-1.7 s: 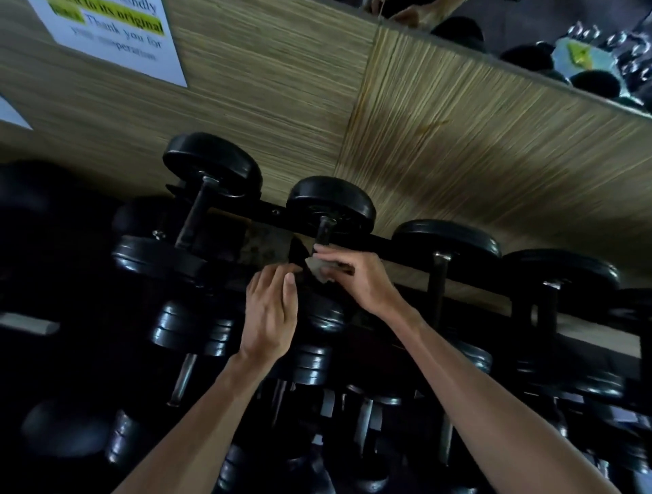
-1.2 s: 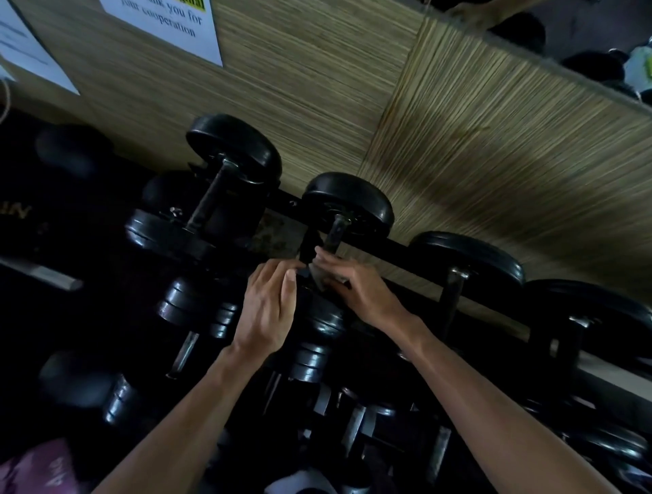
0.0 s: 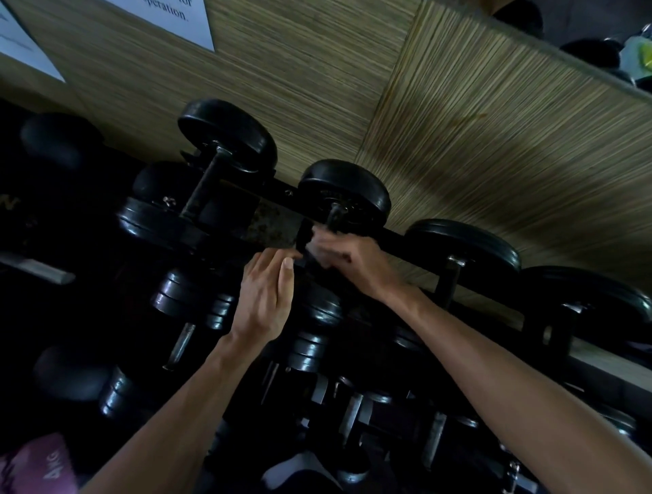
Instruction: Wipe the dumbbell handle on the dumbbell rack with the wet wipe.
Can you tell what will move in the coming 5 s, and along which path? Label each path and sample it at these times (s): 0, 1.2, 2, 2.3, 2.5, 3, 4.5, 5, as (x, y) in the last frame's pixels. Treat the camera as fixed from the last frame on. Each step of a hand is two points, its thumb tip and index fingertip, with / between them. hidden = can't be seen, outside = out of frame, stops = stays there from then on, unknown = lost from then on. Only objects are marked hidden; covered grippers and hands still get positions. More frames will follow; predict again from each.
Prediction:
small white wet wipe: (317, 247) (316, 257) (336, 250) (331, 249) (334, 259) (348, 243) (335, 253) (346, 222)
left hand: (284, 258)/(302, 255) (284, 259)/(300, 256) (329, 239)/(331, 227) (321, 246)/(321, 234) (328, 260)/(331, 252) (308, 246)/(312, 244) (292, 248)/(308, 254) (292, 249)/(308, 256)
right hand: (321, 255)/(312, 240) (321, 261)/(309, 246) (334, 258)/(345, 212) (335, 259)/(342, 231) (333, 261)/(342, 236) (346, 241)/(345, 249) (332, 248)/(322, 258) (343, 216)/(339, 214)

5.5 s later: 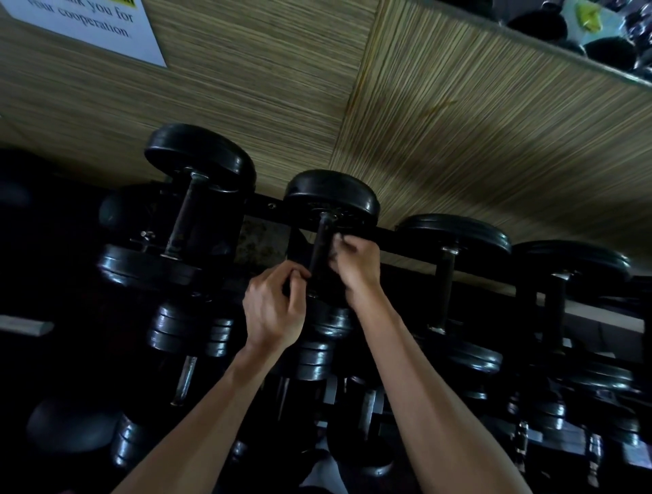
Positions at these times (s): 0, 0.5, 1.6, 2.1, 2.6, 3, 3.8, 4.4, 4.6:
small white wet wipe: (335, 242) (332, 263) (329, 273) (325, 264) (310, 226) (314, 222) (313, 233) (308, 247) (305, 257)
left hand: (291, 271)/(307, 276) (290, 272)/(307, 276) (290, 272)/(307, 277) (319, 266)/(323, 247) (314, 223)/(314, 232) (316, 225)/(322, 235) (313, 235)/(315, 244) (308, 254)/(311, 264) (302, 263)/(305, 271)
right hand: (334, 239)/(326, 246) (330, 256)/(325, 277) (319, 268)/(316, 278) (329, 258)/(326, 252) (345, 265)/(330, 260) (345, 270)/(328, 269) (346, 274)/(329, 274) stops

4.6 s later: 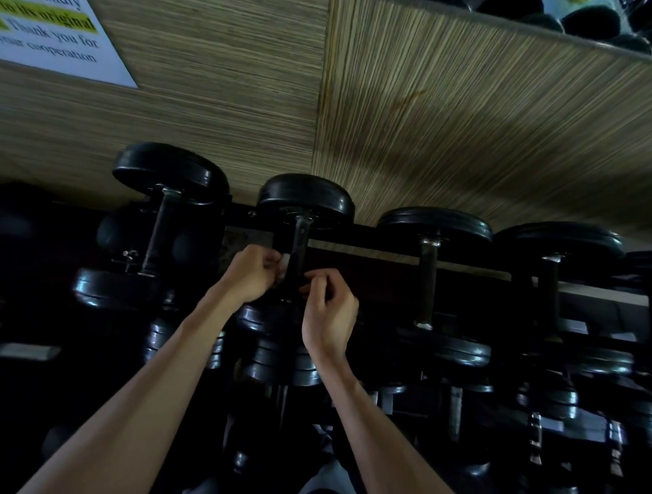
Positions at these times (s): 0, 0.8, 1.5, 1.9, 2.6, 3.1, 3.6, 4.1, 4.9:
small white wet wipe: (283, 263) (279, 280) (186, 248) (182, 212) (178, 216) (163, 244) (164, 257) (164, 259) (161, 228)
left hand: (281, 268)/(285, 276) (268, 279)/(278, 277) (123, 256)/(137, 258) (120, 256)/(138, 259) (119, 258)/(135, 263) (118, 256)/(134, 264) (107, 258)/(126, 269) stops
right hand: (322, 277)/(305, 277) (295, 278)/(293, 257) (191, 243)/(184, 251) (178, 212)/(163, 211) (175, 214)/(163, 222) (171, 238)/(151, 244) (169, 249)/(155, 257) (174, 253)/(162, 262) (171, 219)/(156, 235)

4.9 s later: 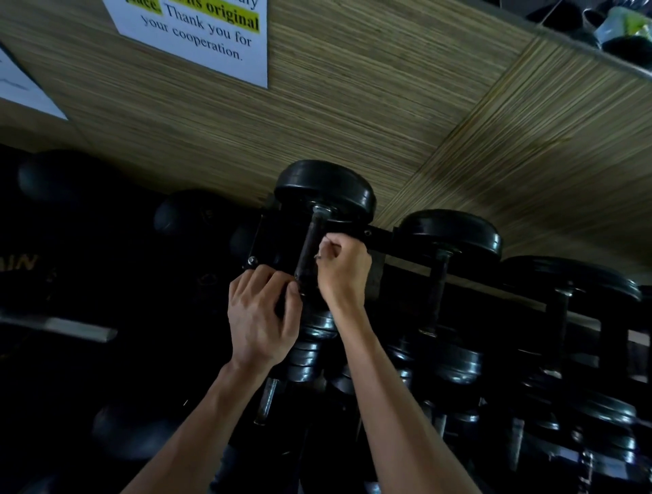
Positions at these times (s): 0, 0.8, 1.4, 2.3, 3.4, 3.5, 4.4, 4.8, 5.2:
small white wet wipe: (321, 250) (326, 221) (325, 229) (315, 268) (274, 228) (286, 230) (302, 221) (305, 220) (312, 219)
left hand: (289, 280)/(292, 291) (289, 281)/(293, 291) (290, 281)/(292, 291) (289, 281)/(291, 290) (283, 226)/(279, 228) (293, 223)/(291, 233) (306, 218)/(309, 219) (306, 217)/(311, 221) (310, 217)/(313, 229)
right hand: (330, 241)/(319, 257) (330, 220)/(319, 232) (330, 222)/(321, 231) (319, 257)/(314, 265) (338, 266)/(325, 262) (344, 269)/(324, 264) (340, 279)/(318, 273) stops

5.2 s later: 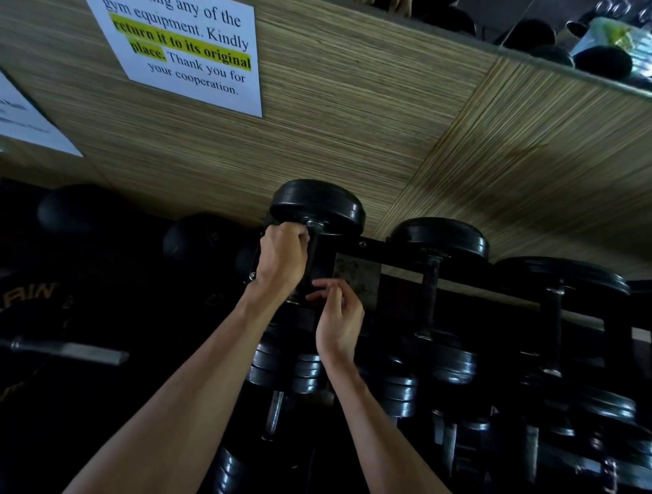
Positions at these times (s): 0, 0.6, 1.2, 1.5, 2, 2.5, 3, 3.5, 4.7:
small white wet wipe: (305, 233) (306, 234) (297, 247) (295, 249) (296, 251) (294, 252) (288, 266) hidden hidden
left hand: (303, 231)/(306, 242) (309, 230)/(308, 253) (293, 242)/(299, 251) (294, 246)/(299, 245) (302, 250)/(304, 247) (294, 255)/(305, 253) (284, 266)/(298, 265) (290, 259)/(299, 264) (287, 283)/(293, 287)
right hand: (333, 288)/(313, 284) (335, 286)/(313, 284) (334, 286)/(313, 285) (334, 287)/(314, 285) (334, 286)/(314, 285) (335, 286)/(314, 286) (336, 287)/(315, 284) (320, 295)/(307, 307) (327, 299)/(307, 304)

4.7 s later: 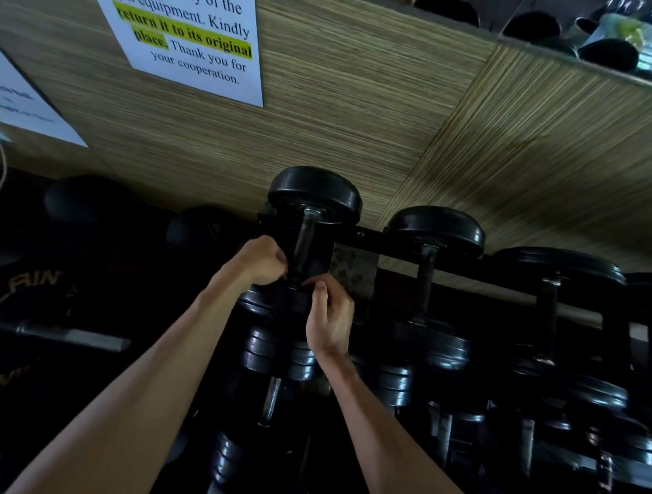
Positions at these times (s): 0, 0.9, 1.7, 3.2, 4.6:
small white wet wipe: hidden (293, 270) (310, 280) (287, 374) (281, 394)
left hand: (284, 269)/(289, 273) (291, 263)/(290, 266) (303, 285)/(311, 274) (255, 426)/(255, 409) (253, 428)/(256, 415)
right hand: (322, 283)/(303, 289) (322, 283)/(304, 289) (310, 286)/(310, 272) (284, 374)/(283, 372) (282, 390)/(275, 398)

